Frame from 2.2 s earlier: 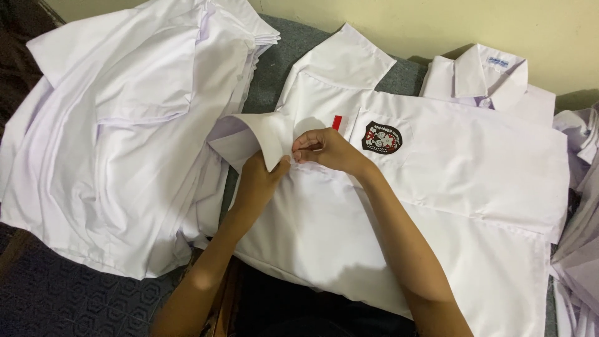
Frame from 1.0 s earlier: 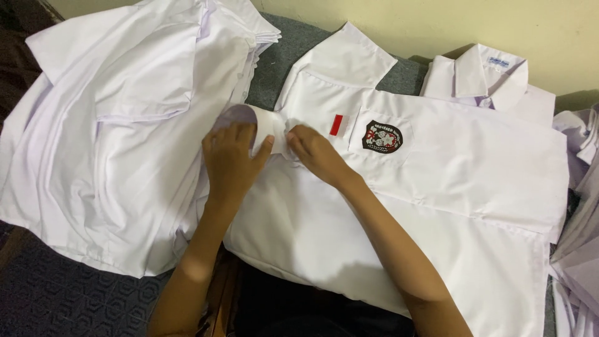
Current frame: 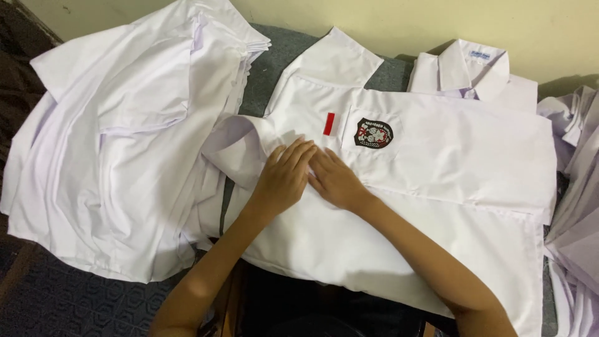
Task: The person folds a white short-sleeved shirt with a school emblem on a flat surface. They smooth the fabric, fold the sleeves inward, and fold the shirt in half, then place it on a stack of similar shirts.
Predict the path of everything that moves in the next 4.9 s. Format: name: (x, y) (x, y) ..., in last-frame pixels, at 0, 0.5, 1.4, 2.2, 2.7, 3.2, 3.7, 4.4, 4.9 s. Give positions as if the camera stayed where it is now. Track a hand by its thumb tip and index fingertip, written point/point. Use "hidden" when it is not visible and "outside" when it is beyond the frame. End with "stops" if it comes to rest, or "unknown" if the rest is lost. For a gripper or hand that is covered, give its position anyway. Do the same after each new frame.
right hand: (305, 177)/(306, 160) (347, 183)/(338, 162) (421, 187)/(423, 161) (522, 174)/(545, 162) (548, 189)/(567, 192) (541, 197)/(548, 222) (575, 201)/(570, 229) (524, 231)/(540, 239) (545, 236)/(549, 228)

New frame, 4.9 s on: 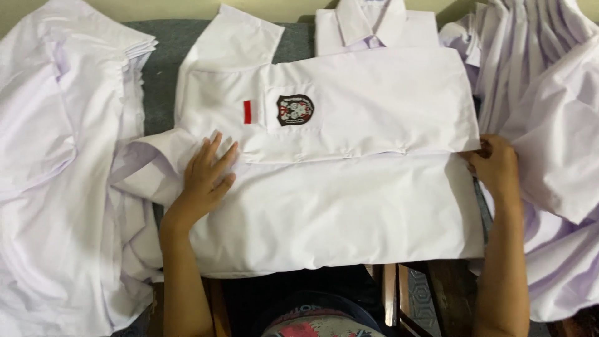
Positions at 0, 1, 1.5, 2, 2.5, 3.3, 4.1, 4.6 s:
left hand: (231, 173)/(237, 145) (205, 163)/(192, 138) (247, 161)/(246, 158) (246, 148)/(246, 150) (246, 150)/(243, 153) stops
right hand: (467, 156)/(469, 147) (457, 133)/(478, 132) (255, 178)/(252, 174) (247, 165)/(251, 159) (251, 160)/(254, 159) (248, 164)/(255, 160) (249, 158)/(251, 159) (250, 158)/(254, 159)

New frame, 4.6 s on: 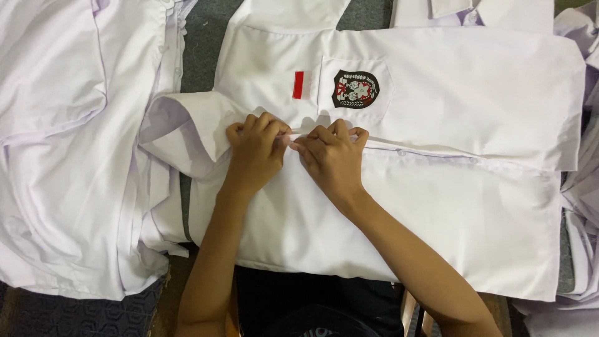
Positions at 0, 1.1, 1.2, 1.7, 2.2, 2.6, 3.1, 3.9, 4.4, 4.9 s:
left hand: (287, 134)/(288, 138) (288, 140)/(290, 137) (286, 141)/(290, 137) (285, 143)/(285, 141) (286, 144)/(284, 138) (285, 145)/(279, 137) (283, 147)/(277, 138) (280, 150)/(273, 139) stops

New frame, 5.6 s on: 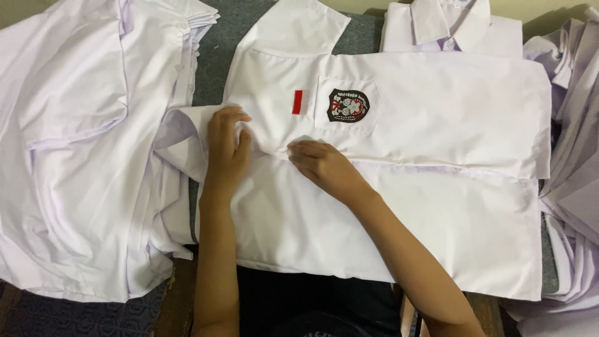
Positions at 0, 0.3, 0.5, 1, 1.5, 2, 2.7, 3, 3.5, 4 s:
left hand: (248, 132)/(251, 125) (249, 127)/(242, 106) (251, 129)/(240, 106) (257, 134)/(245, 111) (259, 135)/(247, 111) (254, 134)/(246, 112) (250, 134)/(240, 111) (257, 136)/(243, 110) (342, 163)/(342, 157) (331, 150)/(337, 151)
right hand: (293, 164)/(290, 159) (313, 175)/(301, 158) (337, 172)/(331, 144) (422, 172)/(420, 144) (576, 171)/(577, 160) (533, 187)/(550, 184) (549, 169)/(553, 166) (531, 162)/(548, 154) (356, 171)/(353, 168) (350, 165)/(347, 162)

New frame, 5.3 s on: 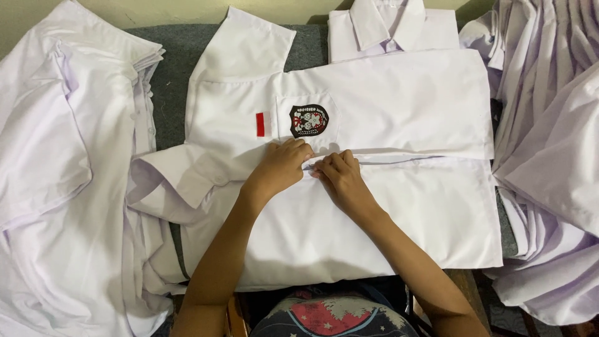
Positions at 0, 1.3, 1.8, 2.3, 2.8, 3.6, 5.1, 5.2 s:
left hand: (301, 159)/(306, 165) (311, 171)/(311, 163) (308, 168)/(312, 161) (308, 169)/(311, 161) (310, 170)/(309, 160) (308, 171)/(307, 162) stops

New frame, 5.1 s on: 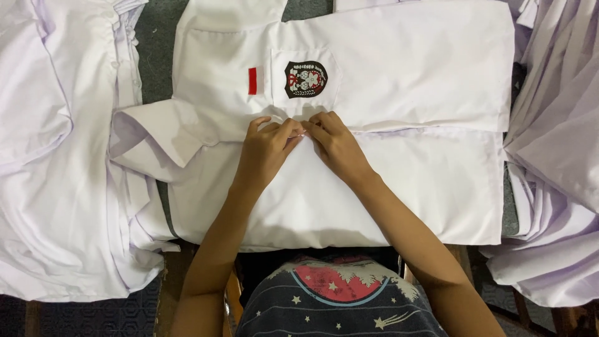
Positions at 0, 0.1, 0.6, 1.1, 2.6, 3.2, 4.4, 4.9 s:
left hand: (298, 139)/(298, 131) (298, 138)/(298, 131) (299, 139)/(296, 127) (301, 138)/(294, 114) (302, 138)/(299, 131) (299, 142)/(299, 138) stops
right hand: (309, 131)/(303, 131) (309, 133)/(304, 134) (306, 134)/(304, 136) (309, 135)/(307, 139) (304, 133)/(310, 137) (312, 143)/(316, 144) (309, 135)/(309, 131) (308, 136)/(309, 133)

